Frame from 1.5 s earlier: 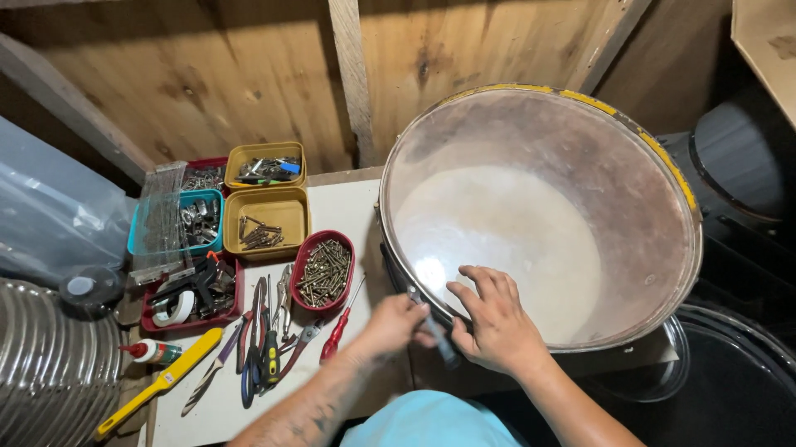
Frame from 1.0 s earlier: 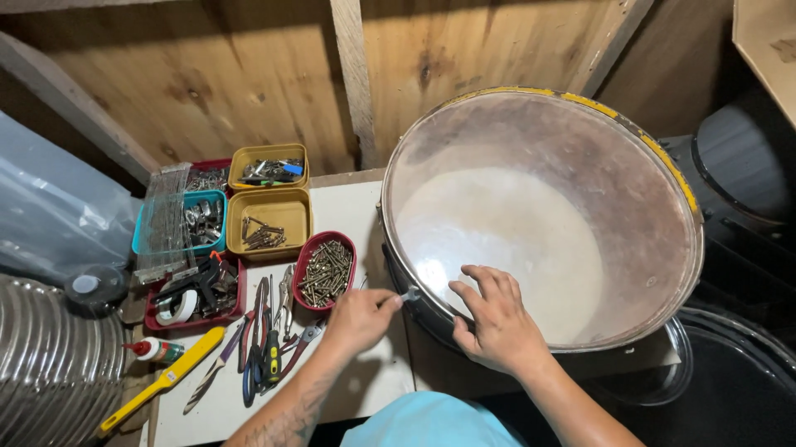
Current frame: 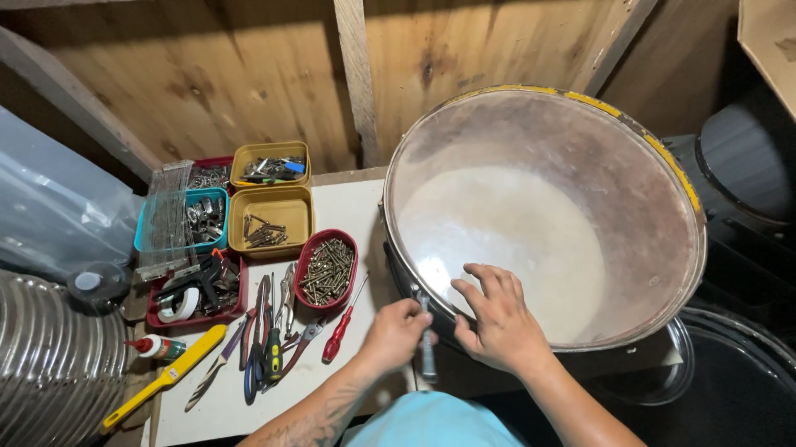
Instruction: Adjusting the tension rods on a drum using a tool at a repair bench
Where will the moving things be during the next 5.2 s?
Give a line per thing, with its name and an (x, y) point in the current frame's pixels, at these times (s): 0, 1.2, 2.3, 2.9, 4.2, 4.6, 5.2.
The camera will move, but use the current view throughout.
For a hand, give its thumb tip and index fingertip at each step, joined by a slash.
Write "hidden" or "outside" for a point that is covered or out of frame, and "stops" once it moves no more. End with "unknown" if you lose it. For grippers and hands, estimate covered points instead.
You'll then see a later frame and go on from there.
silver metal wrench: (427, 338) (435, 340) (436, 331) (406, 288) (412, 294) (410, 296) (406, 298)
left hand: (430, 315)/(429, 323) (434, 313)/(434, 322) (431, 303)/(432, 311) (406, 284)/(403, 286) (410, 294)/(417, 288) (414, 293)/(415, 280) (416, 291)/(415, 281)

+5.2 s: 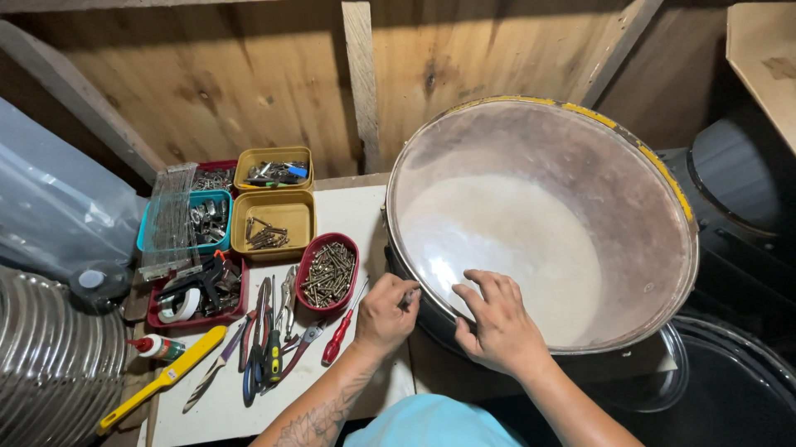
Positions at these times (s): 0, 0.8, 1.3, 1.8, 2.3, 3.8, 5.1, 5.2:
silver metal wrench: (407, 299) (405, 296) (403, 297) (405, 297) (404, 297) (401, 297) (383, 329) (378, 354)
left hand: (417, 293)/(416, 283) (419, 292)/(416, 285) (422, 292)/(411, 293) (417, 294)/(414, 282) (418, 292)/(415, 285) (418, 292)/(417, 284) (393, 336)/(390, 334) (393, 358)/(384, 366)
right hand: (460, 320)/(456, 289) (461, 320)/(458, 287) (461, 320)/(457, 288) (461, 319)/(457, 288) (460, 320)/(457, 287) (460, 319)/(457, 288) (434, 310)/(437, 292) (419, 301)/(419, 288)

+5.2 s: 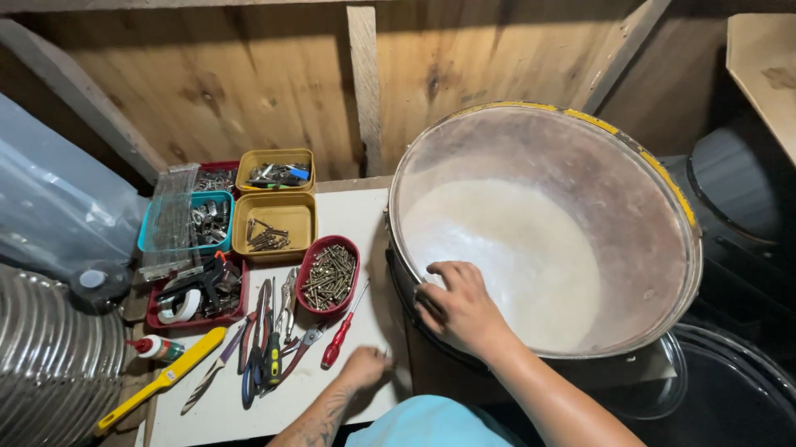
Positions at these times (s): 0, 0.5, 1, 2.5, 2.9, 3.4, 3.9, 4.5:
silver metal wrench: (378, 356) (366, 360) (365, 360) hidden hidden hidden (339, 360) (337, 358)
red-handled screwdriver: (340, 338) (340, 338) (340, 338) (344, 320) (345, 325) (265, 324) stops
left hand: (392, 361)/(383, 368) (383, 364)/(377, 372) (381, 362)/(376, 371) (350, 340)/(340, 328) (346, 344)/(340, 343) (299, 332)/(301, 339) (356, 361)/(354, 370) (354, 360)/(355, 368)

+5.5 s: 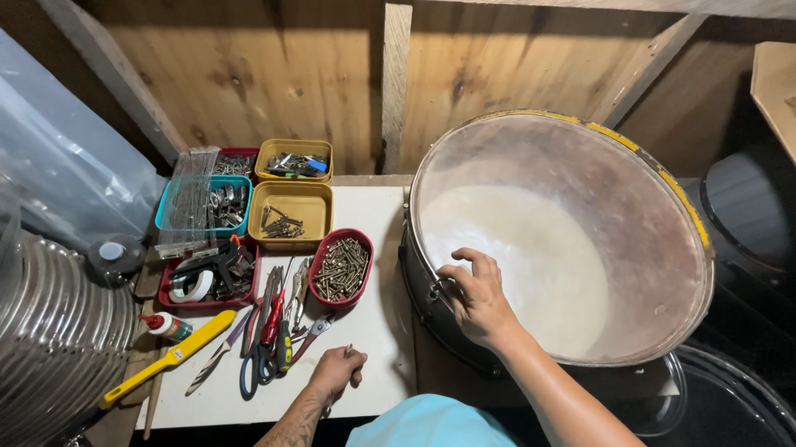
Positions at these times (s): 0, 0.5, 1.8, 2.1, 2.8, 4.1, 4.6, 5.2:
silver metal wrench: (347, 353) (347, 355) (422, 280) (425, 278) (435, 327) (425, 285) (428, 292) (426, 278)
large drum with clear head: (560, 241) (564, 241) (577, 245) stops
left hand: (363, 355)/(363, 363) (363, 357)/(360, 366) (424, 278)/(427, 275) (428, 275)/(431, 275) (436, 299)/(436, 299) (427, 290)/(423, 291) (427, 293)/(427, 289) (429, 276)/(428, 273)
right hand: (446, 288)/(439, 273) (432, 252)/(436, 228) (520, 379)/(508, 334) (482, 349)/(482, 306) (477, 338)/(475, 302) (480, 337)/(481, 305) (484, 332)/(484, 303) (484, 331)/(483, 304)

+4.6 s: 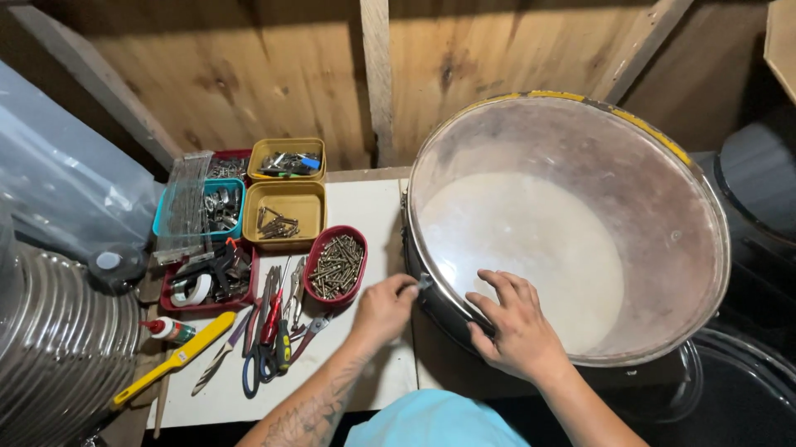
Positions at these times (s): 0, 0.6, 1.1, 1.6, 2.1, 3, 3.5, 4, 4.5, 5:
silver metal wrench: (417, 287) (412, 273) (423, 318) (413, 272) (438, 319) (415, 271) (428, 324) (415, 271) (427, 317) (416, 275)
left hand: (415, 288)/(415, 284) (414, 272)/(415, 268) (434, 298)/(434, 300) (413, 265)/(417, 266) (433, 288)/(433, 294) (419, 266)/(416, 263) (437, 301)/(435, 303) (418, 263)/(418, 265) (431, 290)/(427, 295) (419, 273)/(418, 269)

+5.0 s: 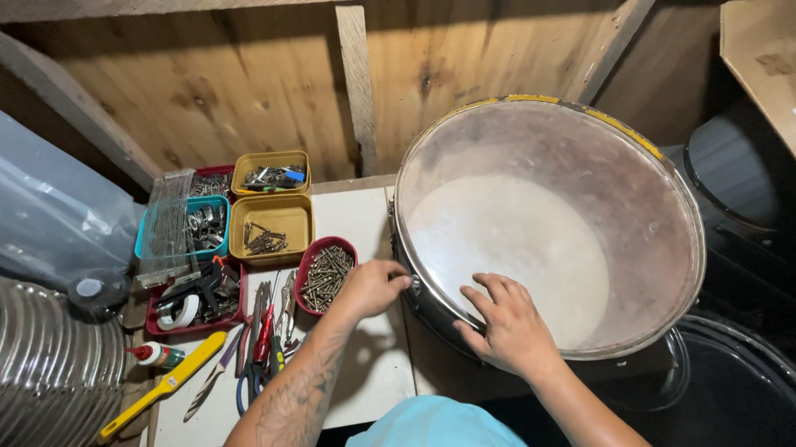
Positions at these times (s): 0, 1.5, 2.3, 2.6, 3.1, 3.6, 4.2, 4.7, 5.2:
left hand: (411, 279)/(410, 275) (407, 276)/(408, 273) (416, 302)/(419, 294) (415, 284)/(413, 284) (412, 285)/(416, 274) (407, 284)/(400, 280) (413, 276)/(408, 289) (410, 281)/(403, 286) (413, 297)/(414, 294)

